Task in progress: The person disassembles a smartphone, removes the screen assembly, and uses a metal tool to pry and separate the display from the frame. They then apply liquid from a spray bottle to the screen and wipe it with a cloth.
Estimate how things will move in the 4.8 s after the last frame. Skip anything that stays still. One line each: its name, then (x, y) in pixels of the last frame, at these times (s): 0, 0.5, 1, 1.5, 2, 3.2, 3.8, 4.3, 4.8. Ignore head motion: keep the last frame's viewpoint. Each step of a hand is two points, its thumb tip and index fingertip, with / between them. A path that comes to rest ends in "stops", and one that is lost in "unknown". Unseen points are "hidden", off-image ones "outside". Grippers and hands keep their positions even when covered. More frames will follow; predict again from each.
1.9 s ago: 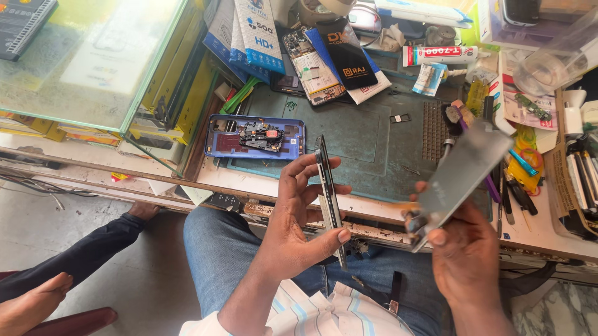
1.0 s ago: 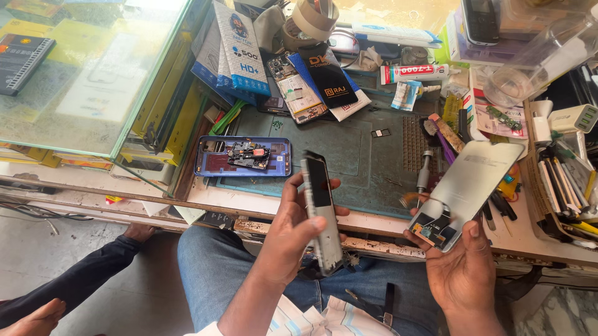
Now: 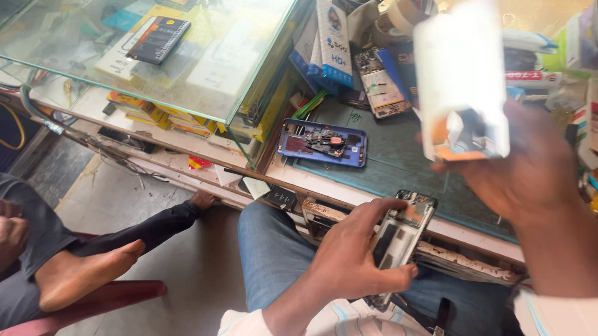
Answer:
phone mid-frame chassis: (397, 245) (388, 246) (385, 244) (376, 221) (381, 233) (428, 229) (416, 231) stops
display panel with flex cable: (462, 82) (271, 35) (231, 50) stops
left hand: (407, 272)/(398, 202) (395, 274)/(387, 206) (396, 267)/(384, 202) (393, 244)/(376, 179) (399, 256)/(383, 192) (448, 265)/(427, 188) (431, 254)/(421, 184) stops
right hand: (511, 99)/(447, 94) (296, 28)/(286, 32) (274, 56)/(277, 43) (466, 195)/(473, 188) (464, 189)/(467, 186) (451, 227)/(431, 217) (593, 192)/outside outside outside

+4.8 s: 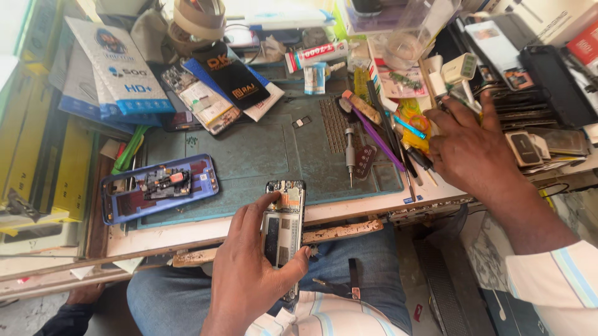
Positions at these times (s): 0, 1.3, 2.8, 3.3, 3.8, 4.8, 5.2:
phone mid-frame chassis: (283, 237) (294, 243) (262, 259) (274, 265) (283, 305) (273, 301) (246, 281)
red rubber band: hidden hidden hidden (307, 216) (291, 224) (288, 238) (272, 274)
left hand: (303, 254)/(271, 190) (315, 278)/(259, 204) (250, 228)/(251, 217) (265, 232)/(265, 224) (282, 265)/(284, 229) (273, 263)/(277, 240) (230, 247)/(229, 220)
right hand: (436, 158)/(439, 157) (319, 218)/(314, 213) (294, 295)/(281, 231) (314, 229)/(305, 211) (309, 237)/(300, 207) (306, 250)/(303, 231) (297, 317)/(293, 311)

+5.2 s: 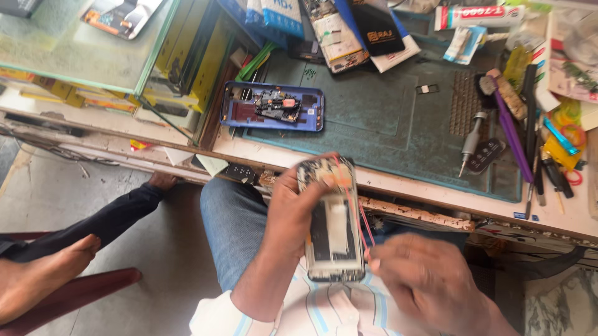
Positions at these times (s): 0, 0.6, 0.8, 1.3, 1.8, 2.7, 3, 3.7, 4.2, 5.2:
phone mid-frame chassis: (332, 219) (317, 205) (317, 204) (312, 196) (330, 203) (399, 122) (399, 127) (404, 124) (407, 129) (415, 145)
red rubber band: (364, 222) (333, 210) (331, 211) (327, 202) (342, 206) (395, 128) (396, 135) (402, 131) (405, 135) (414, 151)
left hand: (332, 182)/(335, 158) (305, 167)/(305, 145) (306, 167)/(304, 144) (300, 161)/(294, 137) (321, 169)/(315, 142) (356, 197)/(358, 179) (358, 197)/(357, 179) (364, 150)/(376, 95) (365, 152)/(391, 85) (379, 177)/(375, 104)
right hand: (377, 269)/(384, 261) (355, 283)/(373, 281) (352, 274)/(370, 273) (356, 258)/(380, 272) (376, 245)/(363, 221) (437, 152)/(436, 140) (451, 166)/(456, 152) (537, 162)/(546, 149) (500, 165)/(517, 141) (497, 159)/(516, 132)

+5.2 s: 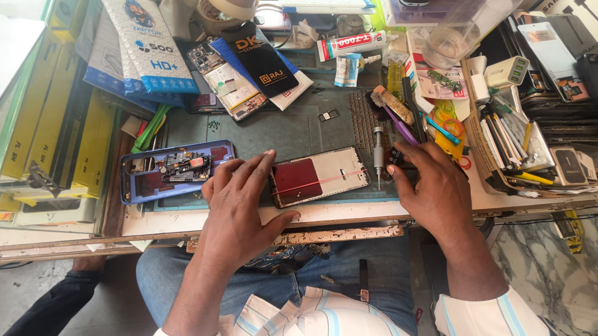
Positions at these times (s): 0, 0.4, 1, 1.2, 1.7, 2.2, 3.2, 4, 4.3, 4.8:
phone mid-frame chassis: (320, 176) (317, 176) (317, 179) (317, 178) (318, 181) (306, 182) (264, 200) (266, 211) (272, 218) (273, 215)
red rubber band: (320, 182) (318, 182) (318, 183) (318, 183) (318, 187) (304, 189) (265, 206) (268, 219) (275, 227) (274, 223)
clear spray bottle: (467, 30) (467, 30) (467, 30) (467, 30) (481, 20) (464, 37) (378, 242) (347, 267) (349, 268) (353, 272)
left hand: (292, 218)/(267, 151) (294, 216)/(260, 158) (290, 208)/(262, 157) (290, 209)/(263, 156) (293, 210)/(265, 156) (291, 219)/(255, 158) (267, 242)/(214, 181) (278, 258)/(210, 187) (288, 270)/(222, 193) (287, 266)/(228, 195)
right hand: (392, 171)/(400, 144) (394, 170)/(401, 144) (389, 171)/(399, 145) (388, 171)/(399, 145) (482, 38)/outside (462, 50)/(505, 11) (401, 220)/(404, 117) (321, 256)/(327, 184) (321, 252)/(327, 188) (327, 259)/(332, 191)

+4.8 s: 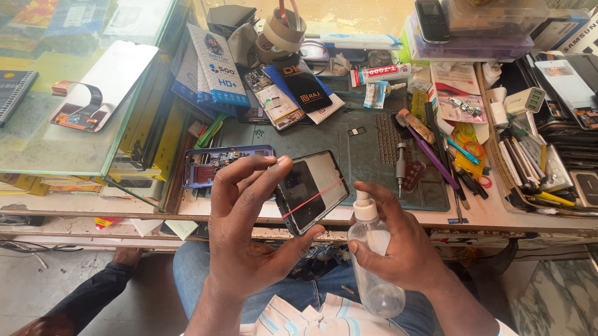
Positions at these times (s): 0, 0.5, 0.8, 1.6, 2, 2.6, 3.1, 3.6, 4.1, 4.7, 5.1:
phone mid-frame chassis: (312, 191) (317, 194) (322, 196) (322, 218) (323, 265) (322, 268) (319, 266) (301, 257) (291, 257) (299, 256) (300, 246)
red rubber band: (312, 198) (318, 204) (323, 210) (322, 224) (323, 261) (324, 263) (321, 264) (301, 257) (290, 255) (299, 257) (300, 246)
clear spray bottle: (375, 261) (372, 263) (372, 264) (389, 250) (377, 250) (371, 249) (369, 249) (365, 266) (367, 260) stops
left hand: (322, 228)/(285, 162) (331, 239)/(303, 180) (335, 240)/(311, 185) (332, 250)/(300, 177) (315, 215)/(334, 195) (312, 208)/(338, 208) (311, 199)/(340, 203) (294, 183)/(329, 197) (290, 185)/(325, 200) (301, 184)/(333, 201) (300, 184)/(335, 191)
right hand: (352, 246)/(359, 186) (350, 246)/(359, 187) (351, 249)/(357, 189) (367, 241)/(372, 176) (354, 251)/(354, 189) (344, 248)/(348, 191) (343, 248)/(348, 193) (352, 277)/(334, 213) (354, 270)/(332, 203) (347, 256)/(342, 197) (346, 257)/(344, 201)

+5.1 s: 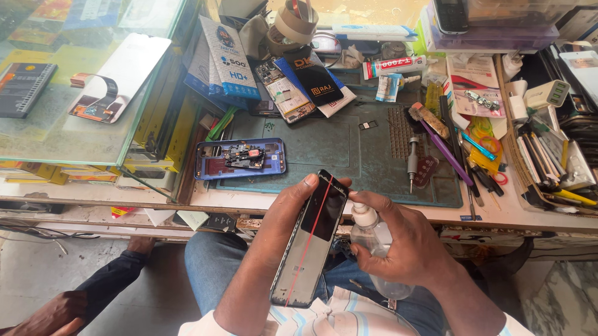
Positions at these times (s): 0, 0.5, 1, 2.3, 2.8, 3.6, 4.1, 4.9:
phone mid-frame chassis: (309, 239) (312, 236) (314, 223) (286, 199) (278, 192) (276, 182) (280, 182) (310, 172)
red rubber band: (309, 239) (312, 236) (312, 223) (284, 199) (275, 194) (275, 186) (278, 185) (305, 183)
clear spray bottle: (379, 252) (378, 256) (371, 261) (365, 267) (362, 272) (353, 270) (352, 280) (383, 245)
left hand: (310, 177)/(346, 185) (308, 178)/(342, 177) (301, 168)/(336, 157) (241, 167)/(270, 132) (226, 166)/(253, 127) (226, 164)/(246, 125) (228, 166)/(245, 125) (237, 163)/(265, 122)
right hand: (355, 252)/(355, 195) (354, 255)/(352, 198) (355, 271)/(340, 199) (347, 272)/(339, 219) (353, 283)/(336, 216) (347, 288)/(327, 221) (344, 298)/(321, 231) (369, 258)/(362, 196)

